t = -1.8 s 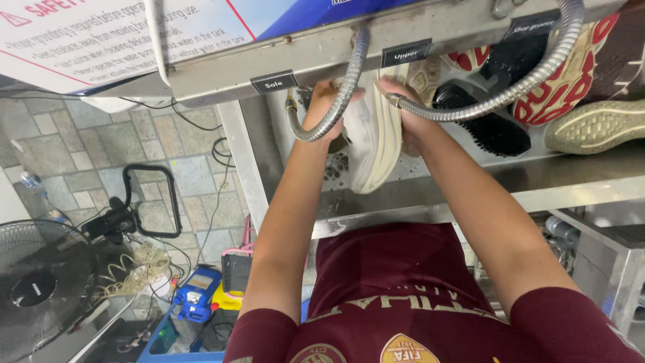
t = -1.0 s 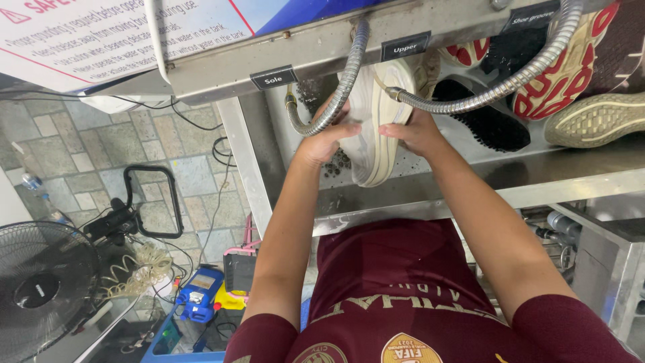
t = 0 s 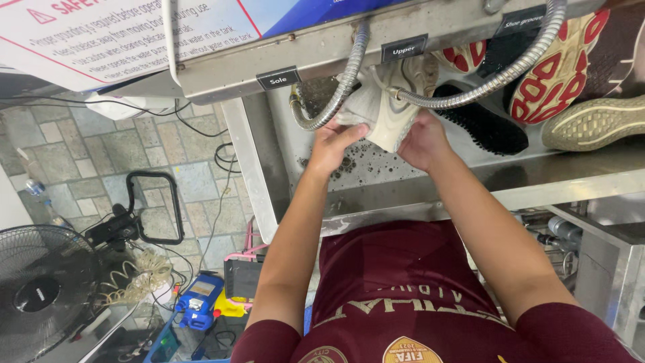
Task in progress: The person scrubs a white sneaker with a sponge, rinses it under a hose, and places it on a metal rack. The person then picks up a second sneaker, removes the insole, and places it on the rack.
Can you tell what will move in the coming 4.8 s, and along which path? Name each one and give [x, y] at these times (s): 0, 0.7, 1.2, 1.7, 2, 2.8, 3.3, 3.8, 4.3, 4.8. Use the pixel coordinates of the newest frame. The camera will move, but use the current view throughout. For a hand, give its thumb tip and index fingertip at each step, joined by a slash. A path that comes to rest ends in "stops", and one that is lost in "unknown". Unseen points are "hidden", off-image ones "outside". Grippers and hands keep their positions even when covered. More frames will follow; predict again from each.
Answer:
white sneaker with grey swoosh: [385, 109] [381, 121] [452, 154] [601, 267] outside outside outside outside outside outside
left hand: [365, 129]/[361, 103] [365, 173]/[362, 160] [424, 191]/[426, 179] [512, 293]/[525, 280] outside outside outside outside outside outside
right hand: [407, 106]/[389, 95] [411, 138]/[383, 117] [450, 232]/[491, 159] [580, 322]/outside outside outside outside outside outside outside

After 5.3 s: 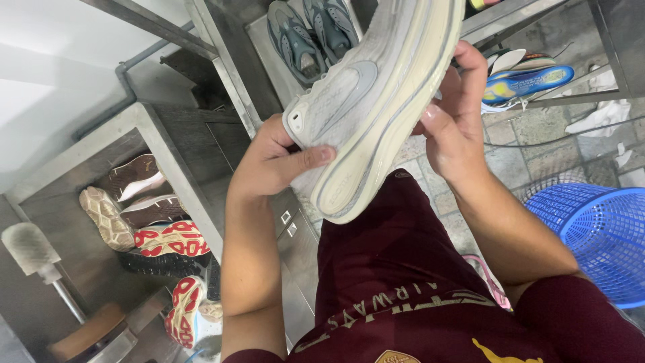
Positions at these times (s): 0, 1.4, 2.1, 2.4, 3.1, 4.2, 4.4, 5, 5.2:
white sneaker with grey swoosh: [375, 103] outside outside outside outside outside outside outside outside
small white sponge: hidden hidden [252, 344] outside outside outside outside outside outside
left hand: [333, 158]/[340, 133] outside outside outside outside outside outside stops
right hand: [422, 118]/[455, 46] [251, 270]/[238, 265] [260, 346]/[253, 343] outside outside outside outside outside outside

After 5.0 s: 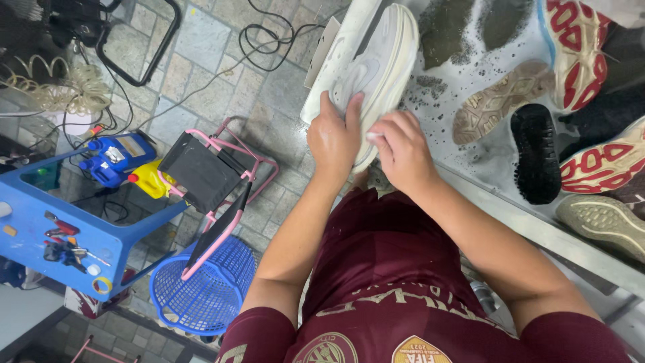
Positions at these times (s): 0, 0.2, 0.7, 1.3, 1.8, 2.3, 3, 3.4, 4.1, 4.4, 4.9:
white sneaker with grey swoosh: [377, 81] [381, 78] [388, 81] [446, 107] [538, 234] outside outside stops
small white sponge: [373, 136] [388, 110] [402, 113] hidden hidden hidden hidden hidden hidden hidden hidden
white sneaker with pink toe mark: [605, 224] [605, 224] [605, 224] [605, 224] [605, 224] [605, 224] [605, 224] [605, 224] outside [611, 216] [631, 214]
beige-soled shoe: [501, 101] [501, 101] [501, 101] [501, 101] [501, 101] [501, 101] [501, 101] [523, 99] [510, 95] [508, 84] [508, 84]
left hand: [362, 97]/[336, 99] [363, 96]/[335, 93] [371, 103]/[342, 99] [441, 137]/[417, 122] [563, 304]/[564, 284] outside [503, 272]/[510, 264] [470, 131]/[476, 94] [451, 119]/[452, 93] [423, 98]/[412, 79] [462, 117]/[456, 98]
right hand: [375, 133]/[377, 130] [389, 114]/[391, 112] [401, 113]/[407, 112] [478, 150]/[494, 122] [527, 286]/[547, 273] outside [498, 334]/[497, 319] [529, 291]/[538, 285] [608, 236]/[641, 229] [589, 233]/[628, 197] [610, 230]/outside

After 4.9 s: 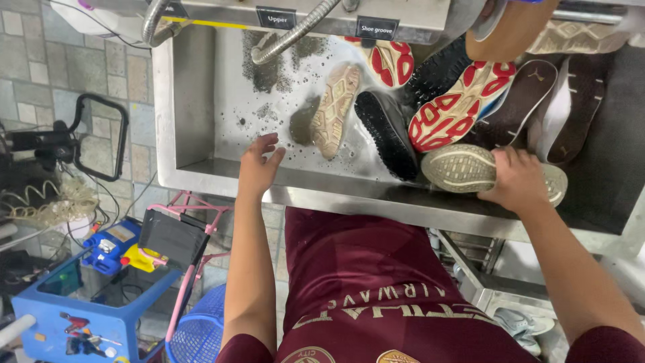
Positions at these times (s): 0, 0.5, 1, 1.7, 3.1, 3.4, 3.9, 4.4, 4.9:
white sneaker with pink toe mark: [492, 173] [385, 128] [238, 126] [171, 119] [139, 119] [119, 119] [118, 111] [180, 143] [293, 124]
left hand: [282, 151]/[275, 137] [291, 155]/[293, 134] [179, 133]/[176, 131] [99, 142]/[89, 157] [58, 147]/[33, 144] [33, 146]/[1, 141] [53, 134]/[36, 134] [132, 144]/[134, 148] [181, 134]/[173, 115]
right hand: [482, 194]/[496, 151] [365, 155]/[401, 122] [231, 147]/[272, 104] [194, 115]/[207, 72] [173, 136]/[163, 61] [157, 133]/[142, 59] [147, 168]/[114, 144] [232, 149]/[239, 119] [296, 121]/[279, 120]

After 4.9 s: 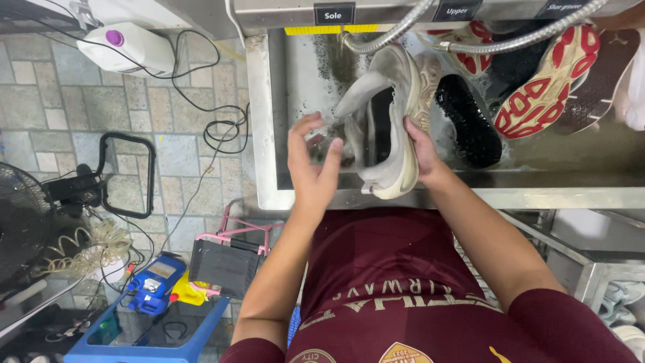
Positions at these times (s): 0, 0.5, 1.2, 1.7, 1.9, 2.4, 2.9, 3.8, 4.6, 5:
white sneaker with pink toe mark: [387, 123] [395, 121] [377, 147] [376, 145] [378, 148] [379, 146] [384, 152] [465, 152] [437, 155] [416, 150]
blue sneaker with red and cream sole: [547, 83] [547, 83] [547, 83] [547, 83] [547, 83] [547, 83] [547, 83] [580, 83] outside outside
left hand: [341, 142]/[329, 123] [361, 158]/[377, 136] [384, 123]/[380, 70] [366, 94]/[379, 78] [377, 102]/[379, 76] [394, 107]/[381, 74] [410, 104]/[412, 85] [489, 155]/[495, 119] [456, 159]/[462, 137] [431, 158]/[435, 137]
right hand: [406, 118]/[380, 120] [410, 145]/[387, 128] [396, 166]/[378, 124] [395, 165]/[378, 124] [393, 165]/[377, 134] [394, 165]/[378, 139] [392, 168]/[381, 140] [546, 111]/[554, 106] [588, 100]/[563, 103] [530, 130]/[570, 118]

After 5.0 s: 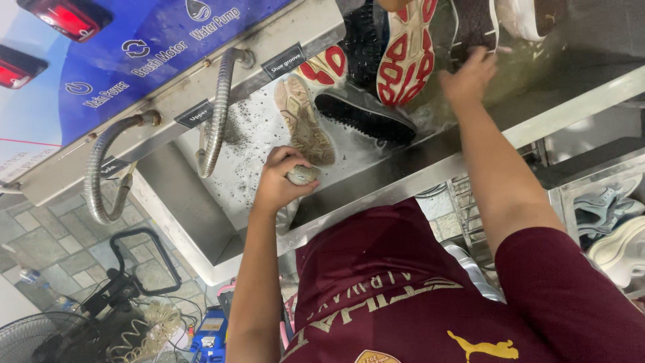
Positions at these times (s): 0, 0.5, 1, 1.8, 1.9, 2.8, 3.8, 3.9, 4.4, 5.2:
white sneaker with pink toe mark: [296, 187] [295, 163] [292, 177] [366, 133] [366, 132] [359, 138] [349, 151] [347, 148] [349, 156] [349, 155]
pink sneaker with brown sole: [474, 28] [467, 17] [495, 31] [411, 76] [409, 75] [400, 78] [371, 83] [367, 79] [425, 76] [449, 47]
left hand: [316, 184]/[307, 167] [315, 174]/[291, 134] [310, 165]/[301, 140] [360, 121]/[346, 88] [362, 121]/[346, 87] [350, 129]/[331, 100] [345, 133]/[328, 102] [343, 133]/[325, 104] [326, 140]/[300, 114] [319, 140]/[290, 116]
right hand: [436, 79]/[468, 49] [452, 38]/[466, 24] [542, 4]/outside [416, 99]/[434, 85] [408, 106]/[428, 91] [414, 89]/[427, 80] [373, 119]/[390, 106] [378, 108]/[392, 96] [448, 70]/[457, 60] [491, 49]/[512, 34]

